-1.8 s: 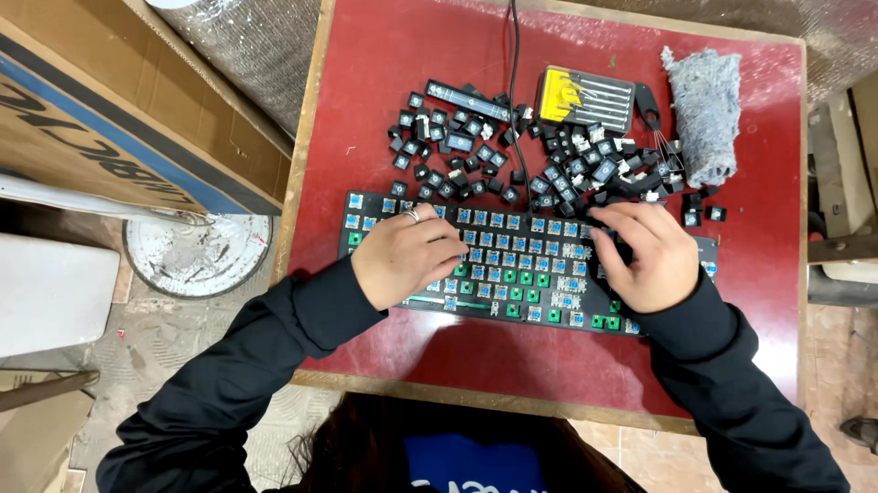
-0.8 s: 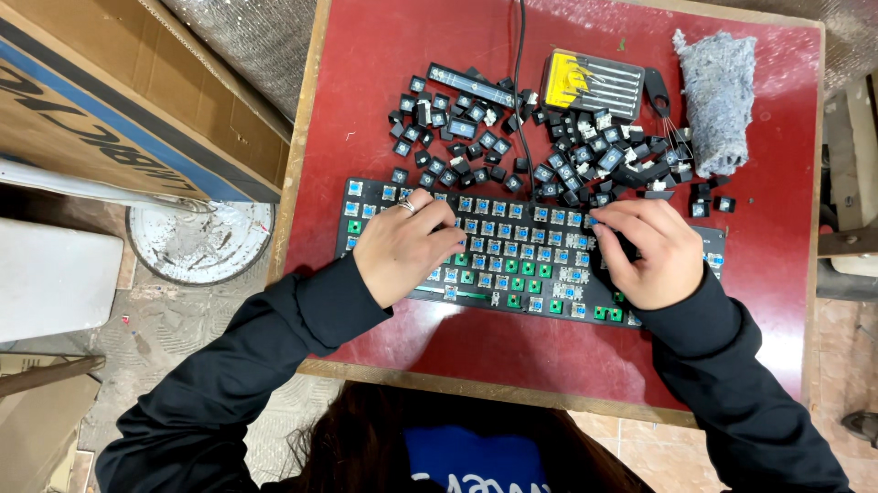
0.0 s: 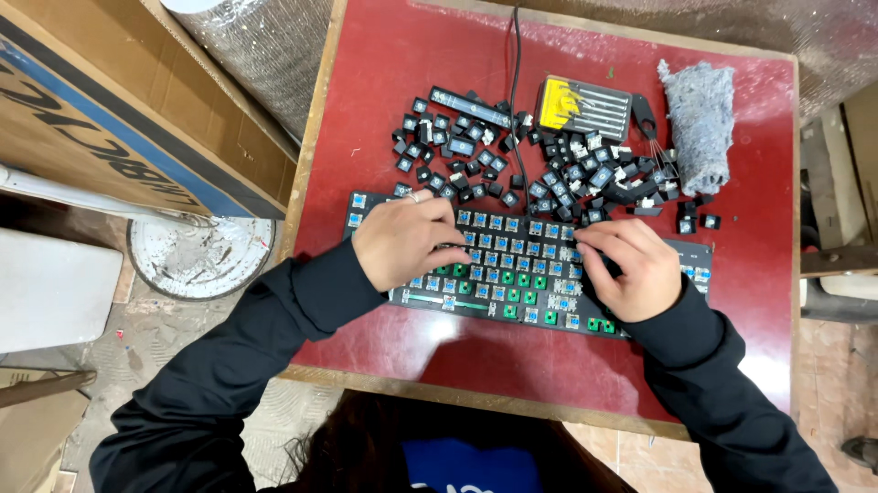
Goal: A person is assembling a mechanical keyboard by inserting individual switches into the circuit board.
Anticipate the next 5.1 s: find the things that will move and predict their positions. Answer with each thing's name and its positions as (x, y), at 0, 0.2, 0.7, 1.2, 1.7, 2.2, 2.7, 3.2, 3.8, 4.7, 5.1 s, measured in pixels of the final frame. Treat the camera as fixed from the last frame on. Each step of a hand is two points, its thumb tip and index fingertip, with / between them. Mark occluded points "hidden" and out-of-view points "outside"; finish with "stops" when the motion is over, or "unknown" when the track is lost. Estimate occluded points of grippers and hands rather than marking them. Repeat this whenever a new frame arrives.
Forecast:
blue-stem keyboard switch: hidden hidden hidden hidden (486, 188) (391, 227) (351, 237) (349, 242) (350, 241) (356, 239) hidden
black keycap: hidden hidden (507, 197) (568, 213) (633, 229) (587, 214) hidden hidden hidden hidden hidden
left hand: (470, 245)/(457, 239) (459, 191)/(465, 183) (494, 203)/(511, 187) (585, 248)/(591, 241) (488, 212)/(489, 200) (393, 241)/(392, 221) (351, 240)/(350, 230) (354, 239)/(353, 233) (351, 236)/(352, 231) (422, 170)/(419, 157) (422, 152)/(428, 128)
right hand: (581, 243)/(575, 238) (581, 245)/(573, 242) (578, 241)/(573, 236) (576, 259)/(574, 247) (623, 240)/(619, 226) (584, 228)/(586, 204) (588, 230)/(589, 214) (592, 227)/(590, 217) stops

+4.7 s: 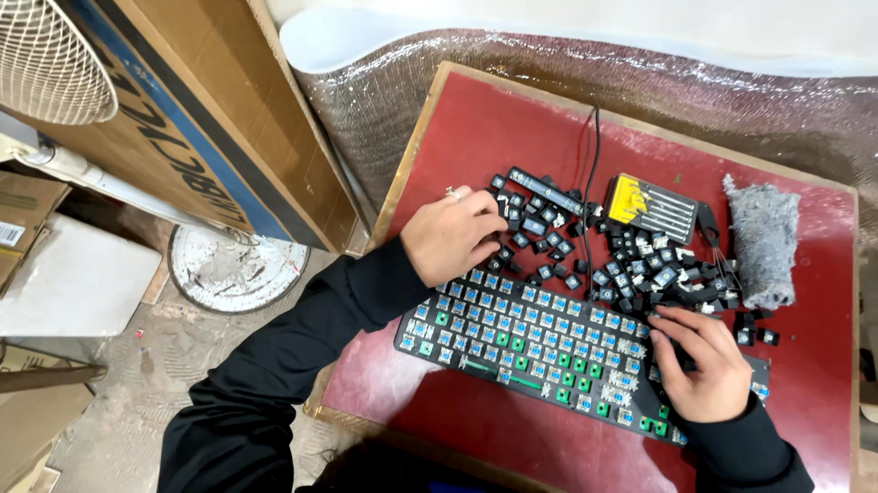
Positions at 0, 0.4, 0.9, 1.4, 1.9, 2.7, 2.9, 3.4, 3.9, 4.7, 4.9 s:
blue-stem keyboard switch: hidden hidden hidden hidden hidden hidden hidden (621, 304) (589, 327) (523, 347) (513, 359)
black keycap: hidden hidden hidden hidden hidden hidden hidden (638, 293) (661, 322) hidden hidden
left hand: (500, 244)/(499, 232) (496, 224)/(507, 205) (632, 333)/(645, 320) (671, 361)/(688, 363) (632, 381)/(623, 370) (608, 376)/(605, 376) (616, 376)/(613, 373) (593, 306)/(631, 296) (580, 333)/(600, 319) (525, 346)/(522, 342) (524, 343)/(521, 338)
right hand: (658, 331)/(653, 319) (658, 331)/(654, 320) (637, 362)/(633, 335) (638, 365)/(652, 330) (621, 384)/(628, 332) (611, 385)/(614, 363) (616, 389)/(619, 366) (628, 305)/(634, 283) (665, 341)/(667, 329) (669, 348)/(665, 343) (669, 347)/(665, 343)

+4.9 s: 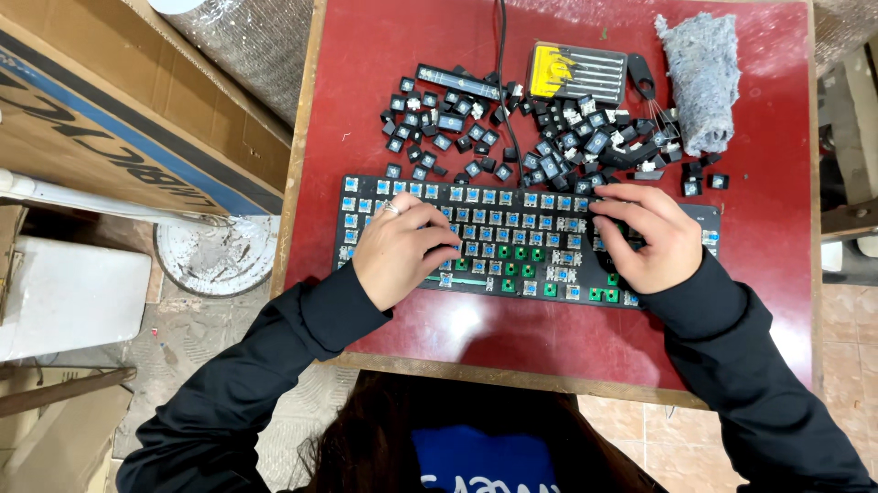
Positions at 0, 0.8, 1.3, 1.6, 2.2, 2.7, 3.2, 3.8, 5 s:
blue-stem keyboard switch: (447, 262) (432, 252) (423, 246) stops
blue-stem keyboard switch: hidden hidden hidden hidden hidden hidden (487, 184) (436, 247) hidden
black keycap: hidden hidden hidden hidden (605, 228) (600, 196) (596, 169) hidden hidden
left hand: (459, 244)/(456, 241) (467, 235)/(458, 230) (485, 115)/(483, 116) (482, 122)/(468, 107) (607, 217)/(596, 218) (579, 250)/(567, 243) (480, 188)/(492, 174) (431, 248)/(441, 230) (446, 247)/(441, 246)
right hand: (598, 211)/(591, 207) (598, 213)/(590, 211) (598, 219)/(593, 216) (600, 220)/(594, 218) (584, 245)/(590, 214) (574, 257)/(577, 249) (596, 174)/(601, 155) (582, 207)/(584, 188) (596, 224)/(591, 217)

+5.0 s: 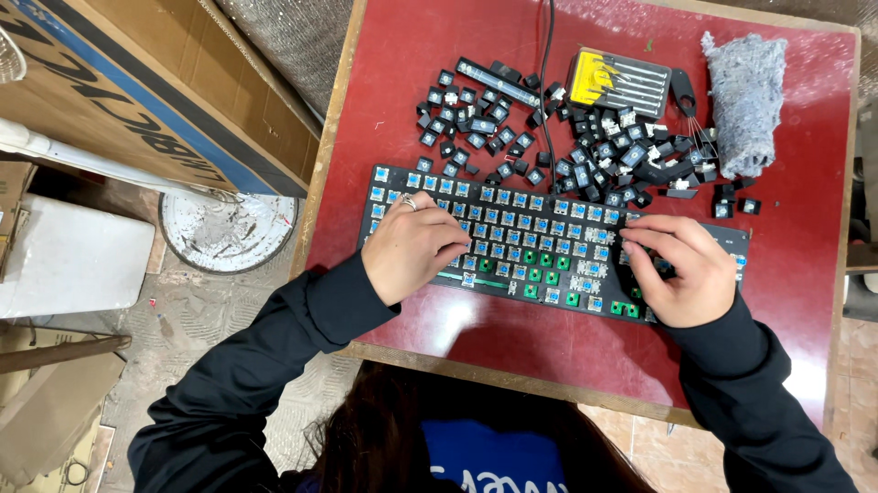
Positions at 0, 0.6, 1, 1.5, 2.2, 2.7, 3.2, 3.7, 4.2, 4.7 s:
blue-stem keyboard switch: hidden hidden hidden hidden (584, 166) (666, 238) (663, 105) (561, 242) (548, 270) hidden
black keycap: hidden hidden hidden hidden hidden (660, 248) (688, 229) (652, 179) hidden hidden
left hand: (470, 248)/(465, 246) (468, 237)/(457, 243) (488, 216)/(483, 195) (490, 129)/(497, 141) (574, 176)/(580, 164) (667, 237)/(696, 226) (657, 145)/(684, 124) (551, 245)/(569, 234) (531, 270)/(532, 271) (545, 271)/(548, 264)
right hand: (629, 240)/(623, 233) (623, 244)/(619, 236) (626, 246)/(620, 236) (620, 250)/(615, 239) (626, 251)/(620, 239) (645, 257)/(640, 228) (682, 235)/(673, 222) (647, 208)/(664, 173) (651, 226)/(655, 206) (651, 230)/(650, 222)

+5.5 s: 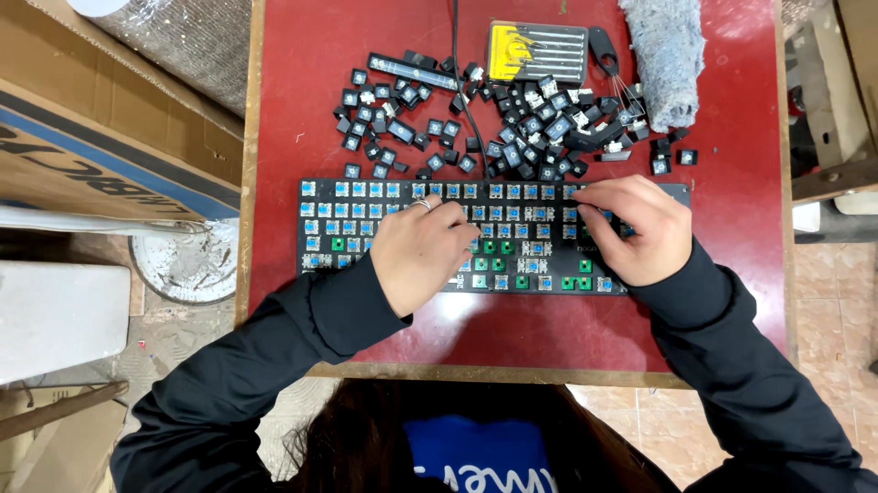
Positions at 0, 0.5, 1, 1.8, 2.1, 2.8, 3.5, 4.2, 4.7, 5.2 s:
blue-stem keyboard switch: hidden hidden hidden hidden (552, 90) (633, 150) (630, 179) (536, 168) (500, 259) hidden
black keycap: hidden hidden hidden hidden hidden (638, 159) (636, 183) (606, 148) hidden hidden
left hand: (475, 248)/(469, 240) (481, 252)/(473, 247) (482, 247)/(470, 246) (531, 141)/(532, 130) (538, 95)/(558, 84) (623, 155)/(636, 140) (651, 183)/(651, 173) (534, 171)/(553, 154) (501, 261)/(506, 247) (497, 252)/(493, 245)
right hand: (581, 200)/(575, 199) (579, 200)/(573, 199) (579, 202)/(572, 201) (586, 207)/(581, 205) (594, 203)/(588, 201) (627, 190)/(610, 161) (635, 184)/(615, 168) (606, 182)/(612, 147) (599, 190)/(601, 155) (600, 192)/(597, 167)

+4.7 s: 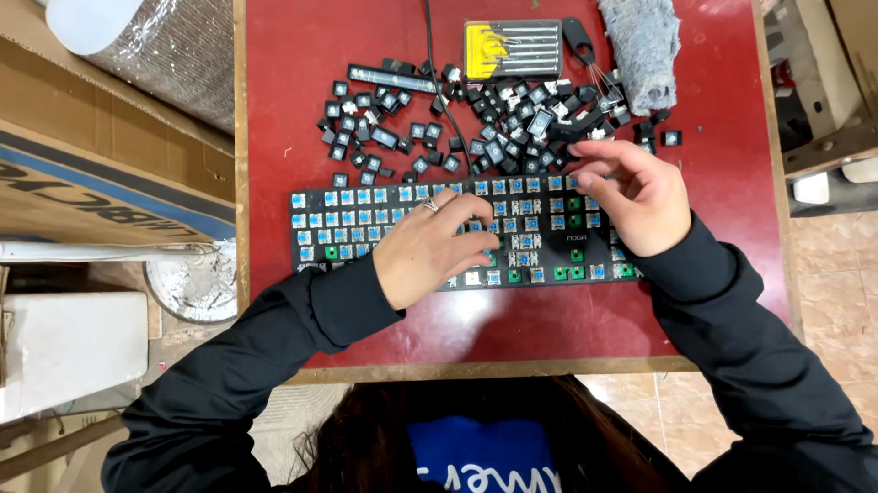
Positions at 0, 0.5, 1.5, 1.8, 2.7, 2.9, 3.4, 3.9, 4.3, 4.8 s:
left hand: (489, 255)/(493, 241) (485, 246)/(481, 240) (487, 255)/(473, 239) (479, 246)/(474, 238) (482, 247)/(476, 244) (480, 248)/(475, 244) (506, 206)/(506, 190) (505, 95)/(510, 92) (497, 106)/(493, 92) (578, 139)/(579, 112)
right hand: (581, 178)/(580, 143) (581, 179)/(576, 155) (581, 180)/(574, 167) (579, 180)/(572, 170) (564, 197)/(564, 179) (563, 199)/(562, 179) (563, 200)/(563, 187) (564, 202)/(560, 195) (567, 200)/(562, 195) (581, 180)/(572, 156)

